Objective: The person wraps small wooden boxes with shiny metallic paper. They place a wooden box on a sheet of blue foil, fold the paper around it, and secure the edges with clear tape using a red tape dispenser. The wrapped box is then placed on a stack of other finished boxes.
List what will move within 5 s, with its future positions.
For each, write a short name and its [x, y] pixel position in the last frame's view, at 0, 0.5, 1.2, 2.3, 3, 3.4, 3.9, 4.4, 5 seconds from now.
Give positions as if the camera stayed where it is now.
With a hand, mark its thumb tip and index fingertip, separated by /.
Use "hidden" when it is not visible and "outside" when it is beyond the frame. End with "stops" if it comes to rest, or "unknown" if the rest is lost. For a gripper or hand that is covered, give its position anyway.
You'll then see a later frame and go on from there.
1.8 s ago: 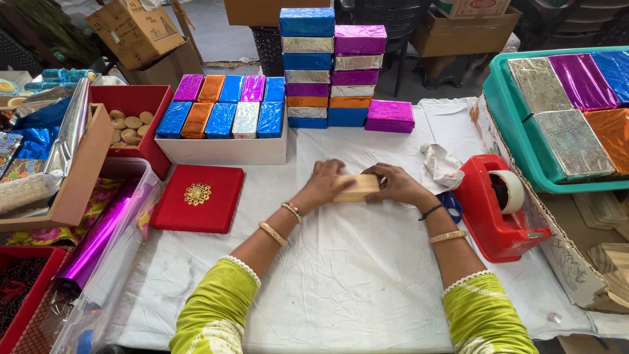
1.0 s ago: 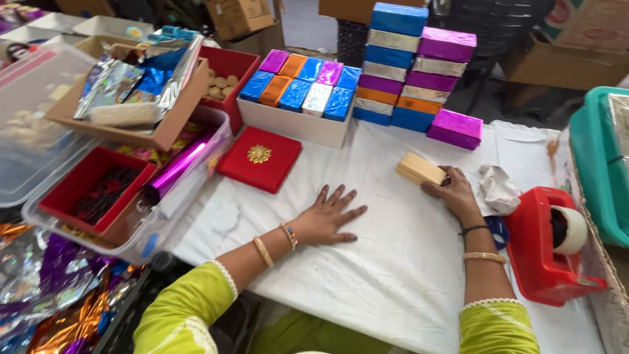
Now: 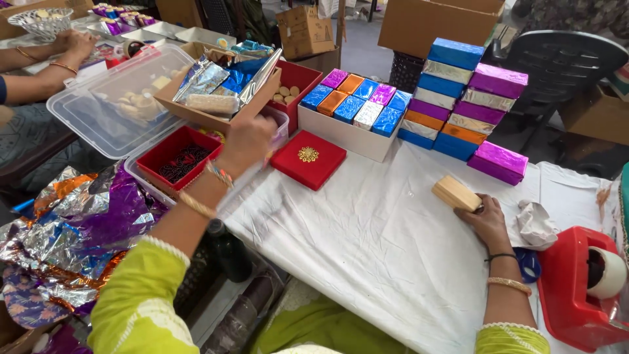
blue foil sheet with silver back: hidden hidden hidden hidden [236, 77] [233, 68] [224, 48] [229, 29] [379, 145]
bunch of blue and silver foil sheets: [214, 77] [222, 73] [227, 69] [221, 54] [213, 26] stops
left hand: [269, 135]/[270, 131] [226, 82]/[213, 70] [228, 93]/[214, 78] [236, 96]/[233, 87] [226, 64]/[223, 59] [216, 46]/[212, 41] [210, 6]/[201, 5] outside [416, 160]/[411, 158]
right hand: [454, 210]/[473, 197] [456, 210]/[476, 199] [461, 210]/[481, 198] [463, 212]/[483, 199] [461, 210]/[481, 198] [460, 210]/[481, 198] [461, 210]/[482, 198] [461, 207]/[481, 194] [425, 196]/[439, 169]

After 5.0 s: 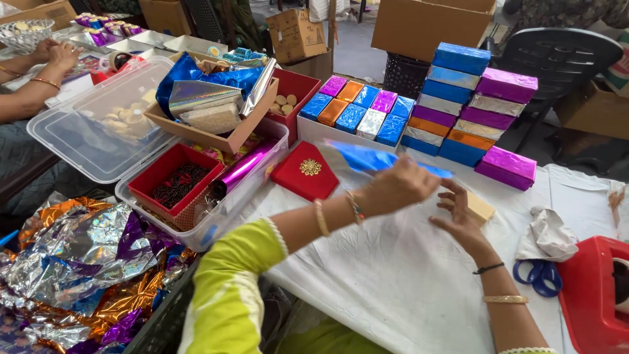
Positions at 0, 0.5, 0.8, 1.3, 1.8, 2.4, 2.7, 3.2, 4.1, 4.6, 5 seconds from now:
small wooden box: [478, 207] [478, 207] [478, 207] [478, 207] [478, 207] [478, 207] [478, 207] [469, 199] [492, 190] [489, 201] [483, 198]
blue foil sheet with silver back: [381, 160] [393, 200] [395, 222] [402, 225] [404, 227] [401, 225] [405, 221] [399, 222] [412, 226] [422, 230] [421, 230]
white foam block: [211, 117] [211, 117] [211, 117] [229, 115] [195, 62] [219, 103] [219, 103] [211, 103] stops
left hand: [424, 180]/[419, 178] [406, 242]/[408, 239] [338, 160]/[341, 158] [222, 131]/[220, 110] [191, 52]/[183, 54] [210, 89]/[196, 82] [209, 100]/[204, 93] [357, 137]/[362, 132] [419, 213]/[425, 191] [413, 195]/[417, 176] [411, 194]/[415, 174]
right hand: [433, 213]/[446, 183] [439, 210]/[442, 197] [438, 224]/[435, 218] [420, 229]/[418, 218] [422, 232]/[420, 220] [420, 230]/[418, 218] [427, 225]/[425, 214] [465, 202]/[470, 196] [480, 202]/[504, 195] [480, 213]/[505, 202] [469, 210]/[490, 191]

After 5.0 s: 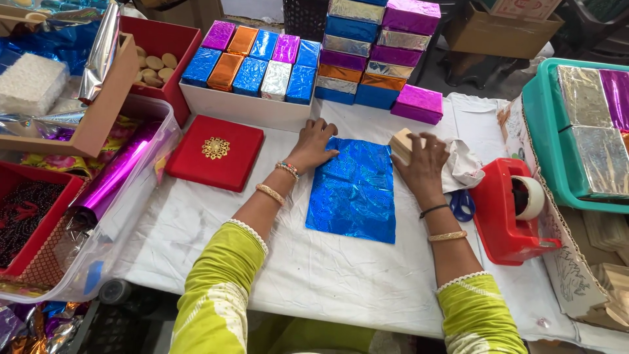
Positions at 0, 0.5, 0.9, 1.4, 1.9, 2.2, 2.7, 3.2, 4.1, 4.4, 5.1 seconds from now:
small wooden box: [404, 146] [411, 136] [358, 167] [357, 171] [357, 170] [357, 170] [358, 175] [358, 175] [358, 175] [355, 177] [352, 179]
left hand: [336, 154]/[336, 132] [327, 184]/[342, 153] [329, 182]/[340, 149] [325, 172]/[342, 149] [341, 179]/[353, 158] [343, 179]/[352, 157] [347, 159]/[346, 148] [336, 146]/[340, 116] [335, 177]/[338, 169] [335, 178]/[338, 171] [353, 168]/[352, 160]
right hand: [393, 159]/[409, 137] [405, 151]/[422, 132] [361, 182]/[363, 154] [359, 188]/[359, 160] [359, 187]/[361, 159] [358, 188]/[361, 160] [388, 154]/[394, 140] [389, 162]/[383, 156] [393, 175]/[388, 168] [369, 189]/[365, 167] [368, 186]/[370, 178]

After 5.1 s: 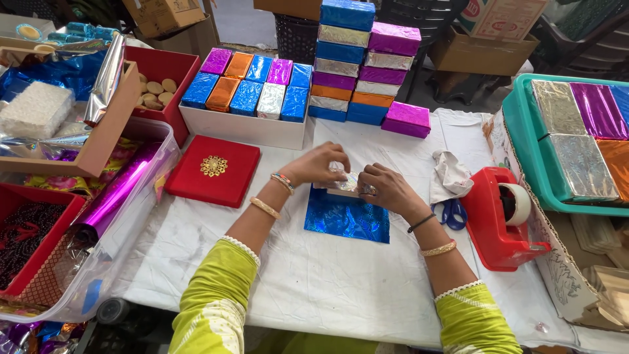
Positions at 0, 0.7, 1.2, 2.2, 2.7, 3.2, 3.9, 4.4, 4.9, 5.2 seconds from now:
left hand: [346, 180]/[345, 172] [344, 190]/[346, 178] [340, 193]/[345, 176] stops
right hand: [361, 197]/[363, 189] [360, 192]/[365, 186] [363, 196]/[365, 187] [527, 229]/[534, 231] [546, 240]/[548, 237] [534, 237]/[541, 238] [535, 230]/[542, 234] [542, 234]/[552, 223] [541, 242]/[551, 233] [540, 246]/[549, 240]

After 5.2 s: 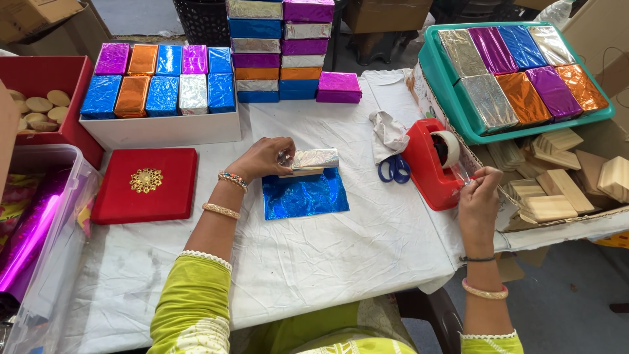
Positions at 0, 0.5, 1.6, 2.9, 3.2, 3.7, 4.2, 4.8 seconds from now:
strip of clear tape: [462, 174] [461, 176] [471, 194] [308, 167] [301, 169] [307, 167] [314, 167] [318, 166]
right hand: [473, 181]/[480, 174] [469, 188]/[474, 182] [475, 194]/[483, 197] [306, 170]/[311, 162] [304, 173]/[310, 165] [314, 175]/[319, 162] [325, 168]/[326, 165] [327, 164]/[329, 162]

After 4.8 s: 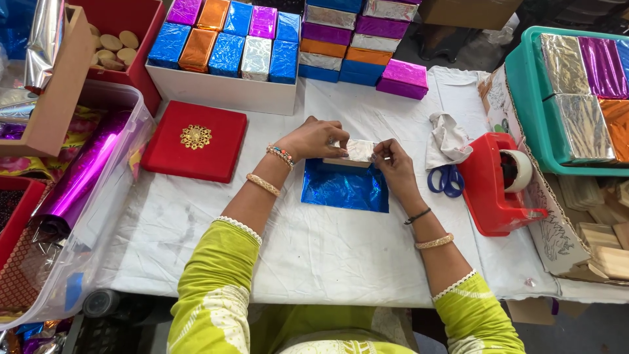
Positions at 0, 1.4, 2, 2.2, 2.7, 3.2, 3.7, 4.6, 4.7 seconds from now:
strip of clear tape: [364, 155] [367, 154] [367, 154] [367, 154] [367, 155] [354, 157] stops
left hand: [347, 158]/[339, 151] [340, 163]/[353, 148] [340, 165]/[352, 147] [340, 165]/[352, 147] [340, 164]/[349, 151] [341, 163]/[351, 142] stops
right hand: [373, 156]/[376, 154] [387, 146]/[390, 144] [386, 149]/[388, 145] [388, 149]/[390, 144] [384, 159]/[384, 154] [365, 160]/[366, 157] [357, 160]/[355, 159] [356, 162]/[360, 151] [358, 164]/[360, 151]

